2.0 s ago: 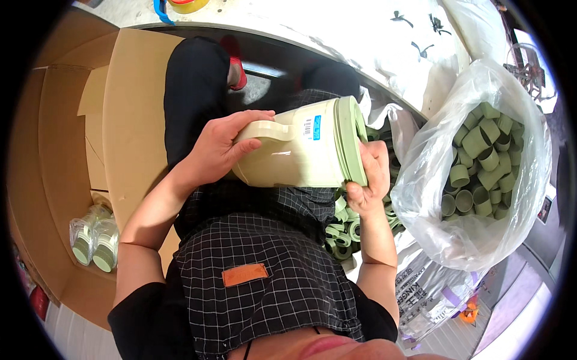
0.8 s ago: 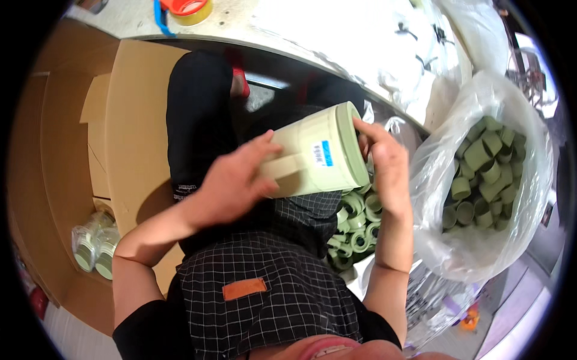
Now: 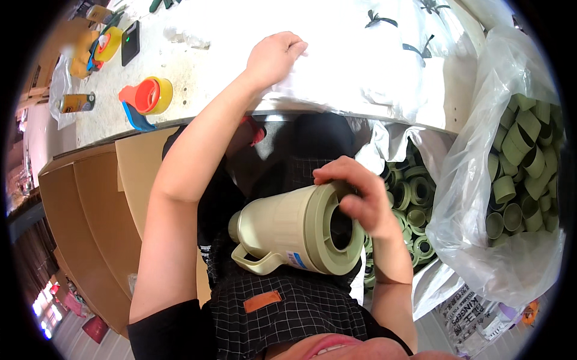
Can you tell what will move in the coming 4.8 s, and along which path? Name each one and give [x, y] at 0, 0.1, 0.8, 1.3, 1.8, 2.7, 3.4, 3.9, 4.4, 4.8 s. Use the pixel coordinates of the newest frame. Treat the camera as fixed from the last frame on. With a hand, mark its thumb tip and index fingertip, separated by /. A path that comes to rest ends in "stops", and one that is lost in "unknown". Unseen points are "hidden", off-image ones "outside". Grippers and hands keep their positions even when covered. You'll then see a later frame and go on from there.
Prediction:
pale green thermos jug: [288, 227] [286, 222] [286, 222] [271, 237] [130, 203] [180, 260] hidden hidden hidden hidden
green threaded base ring: [337, 228] [335, 224] [335, 224] [298, 239] [63, 177] hidden hidden hidden hidden hidden
clear plastic bag: [311, 58] [308, 55] [352, 127] [333, 201] [123, 186] [180, 257] hidden hidden hidden hidden
green cup-shaped cap: hidden hidden hidden hidden hidden hidden [506, 177] [471, 98] [220, 173] [218, 173]
left hand: [302, 44]/[299, 48] [295, 35]/[297, 40] [294, 144]/[290, 138] [245, 270]/[219, 243] [134, 245]/[115, 232] [179, 255]/[179, 253] [176, 210]/[172, 194] [208, 200]/[217, 184] [211, 204]/[217, 192] [213, 205]/[219, 193]
right hand: [336, 204]/[322, 169] [345, 156]/[334, 142] [406, 134]/[404, 126] [289, 235]/[287, 211] [209, 277]/[181, 241] [222, 251]/[215, 239] [498, 173]/[514, 182] [427, 125]/[455, 115] [215, 170]/[219, 156] [213, 175]/[223, 141]

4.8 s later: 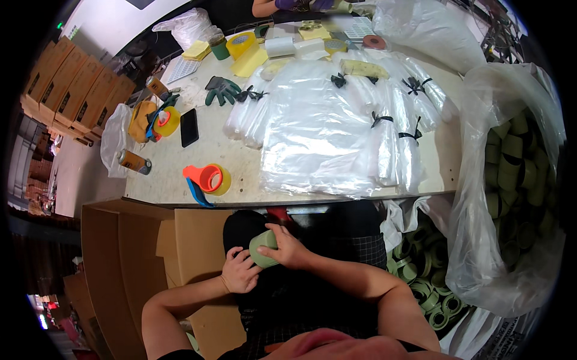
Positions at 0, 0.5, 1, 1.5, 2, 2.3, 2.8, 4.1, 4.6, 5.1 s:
green cup-shaped cap: [264, 249] [264, 251] [264, 253] [265, 253] [265, 252] [264, 254] [263, 255] [264, 255] [268, 239] [277, 224]
left hand: [256, 277]/[263, 267] [254, 277]/[261, 268] [254, 276]/[261, 267] [255, 277]/[262, 267] [255, 276]/[261, 266] [254, 276]/[260, 267] [253, 277]/[259, 266] [253, 277]/[259, 265] [254, 275]/[261, 264] [235, 163]/[217, 147]
right hand: [260, 250]/[268, 225] [259, 260]/[268, 229] [260, 262]/[267, 230] [262, 262]/[268, 232] [261, 260]/[268, 231] [260, 263]/[266, 233] [260, 264]/[265, 234] [261, 265]/[266, 235] [264, 241]/[268, 217] [274, 217]/[282, 203]

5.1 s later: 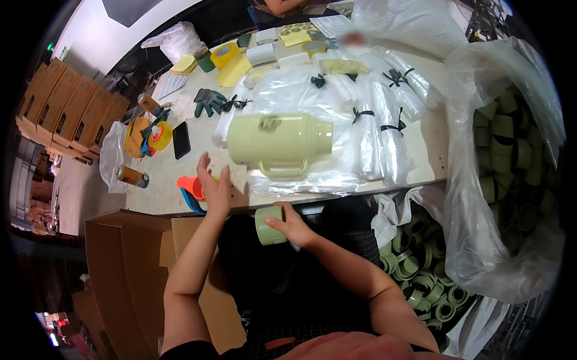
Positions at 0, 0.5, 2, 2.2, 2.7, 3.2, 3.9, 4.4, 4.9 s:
green cup-shaped cap: [270, 225] [269, 232] [353, 253] [372, 274] [276, 323] hidden hidden hidden [280, 311]
pale green thermos jug: [275, 140] [279, 170] [271, 247] [287, 249] [316, 289] [330, 277] [328, 270] [324, 276] [318, 273]
green threaded base ring: hidden hidden hidden hidden hidden hidden hidden [395, 265] [401, 252]
left hand: [227, 169]/[209, 155] [245, 187]/[246, 175] [213, 253]/[215, 238] [228, 260]/[222, 248] [316, 297]/[324, 265] [292, 280]/[290, 260] [292, 274]/[297, 255] [295, 278]/[297, 260] [290, 277]/[292, 261]
right hand: [266, 218]/[276, 204] [262, 237]/[267, 213] [406, 270]/[401, 215] [417, 268]/[401, 226] [350, 277]/[349, 260] [398, 250]/[404, 246] [421, 262]/[427, 259] [403, 265]/[407, 261] [409, 245]/[404, 244]

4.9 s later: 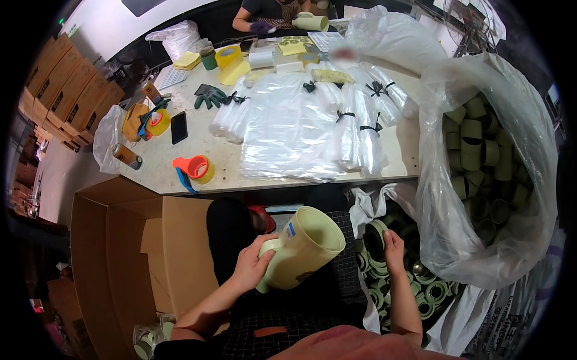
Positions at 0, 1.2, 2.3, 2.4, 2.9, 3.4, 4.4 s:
green cup-shaped cap: [263, 286] hidden hidden hidden hidden hidden [261, 268]
pale green thermos jug: [300, 249] [294, 256] [293, 259] [291, 260] [304, 253] stops
green threaded base ring: [377, 239] [317, 233] [318, 233] [317, 238] [322, 228] [317, 225] [327, 238]
left hand: [274, 251]/[275, 237] [272, 261]/[275, 244] [272, 266]/[275, 249] [271, 265]/[274, 248] [285, 280]/[284, 257] [277, 277]/[273, 248] [310, 145]/[307, 142]
right hand: [384, 232]/[379, 233] [318, 262]/[317, 233] [318, 268]/[315, 236] [319, 270]/[315, 239] [316, 250]/[318, 224] [309, 243]/[312, 219] [316, 232]/[315, 205]

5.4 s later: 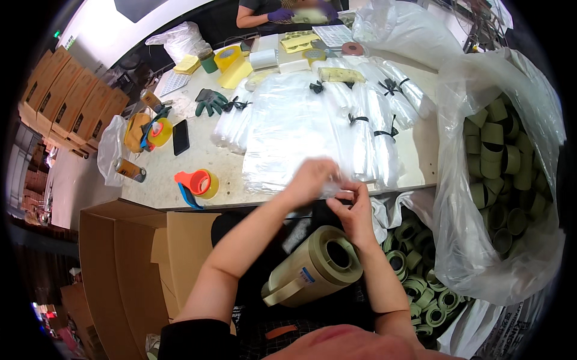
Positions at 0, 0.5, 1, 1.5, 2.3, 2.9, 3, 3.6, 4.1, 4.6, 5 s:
green cup-shaped cap: [267, 293] [267, 293] hidden hidden [198, 319] [182, 319] stops
pale green thermos jug: [308, 272] [308, 272] [308, 272] [275, 243] [200, 311] [184, 323] stops
green threaded base ring: [336, 255] [336, 255] [336, 255] [271, 207] hidden hidden hidden hidden hidden hidden hidden
clear plastic bag: [302, 148] [321, 183] [332, 226] [282, 218] [204, 302] hidden hidden hidden hidden hidden hidden
green cup-shaped cap: hidden hidden hidden hidden hidden hidden hidden hidden [396, 223] [311, 154] [297, 160]
left hand: [331, 161]/[330, 172] [296, 203]/[299, 214] [316, 269]/[313, 240] [272, 288]/[256, 273] [201, 328]/[201, 330] [147, 272]/[138, 265] [163, 266]/[151, 253] [251, 278]/[257, 266] [257, 274]/[259, 266] [256, 191]/[255, 175] [270, 60]/[259, 62]
right hand: [332, 200]/[342, 188] [358, 202]/[364, 206] [366, 250]/[365, 248] [290, 291]/[287, 276] [288, 307]/[281, 297] [405, 262]/[408, 259] [384, 265]/[391, 259] [361, 260]/[373, 249] [396, 228]/[410, 218] [311, 154]/[329, 139] [296, 168]/[315, 145]

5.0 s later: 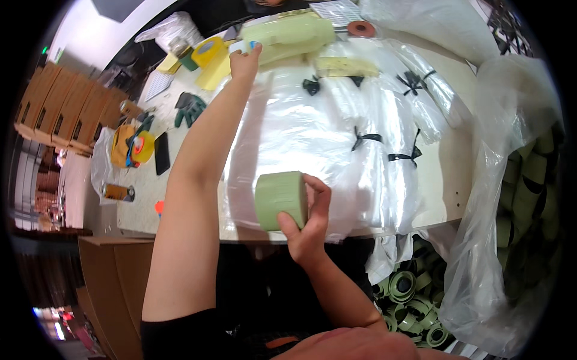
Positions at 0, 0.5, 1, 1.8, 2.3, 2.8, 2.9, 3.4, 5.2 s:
green cup-shaped cap: [280, 201] [291, 186] [308, 262] [316, 321] [270, 345] [260, 348] [257, 348] [244, 351] hidden
pale green thermos jug: [284, 37] [229, 80] [166, 355] outside [295, 353] [318, 344] [301, 352] outside [283, 353]
green threaded base ring: hidden hidden hidden hidden hidden [402, 276] [404, 283] [301, 323] [346, 320]
left hand: [258, 51]/[246, 53] [174, 95]/[179, 88] [168, 299]/[168, 288] [180, 345]/[178, 312] [220, 281]/[225, 266] [258, 308]/[261, 291] [258, 311]/[263, 292] [257, 324]/[265, 308] [295, 329]/[291, 309]
right hand: [278, 212]/[306, 177] [286, 193]/[315, 163] [326, 260]/[312, 234] [332, 293]/[303, 288] [378, 295]/[383, 286] [406, 286]/[401, 284] [416, 287]/[412, 285] [302, 350]/[302, 320] [313, 289]/[304, 291]

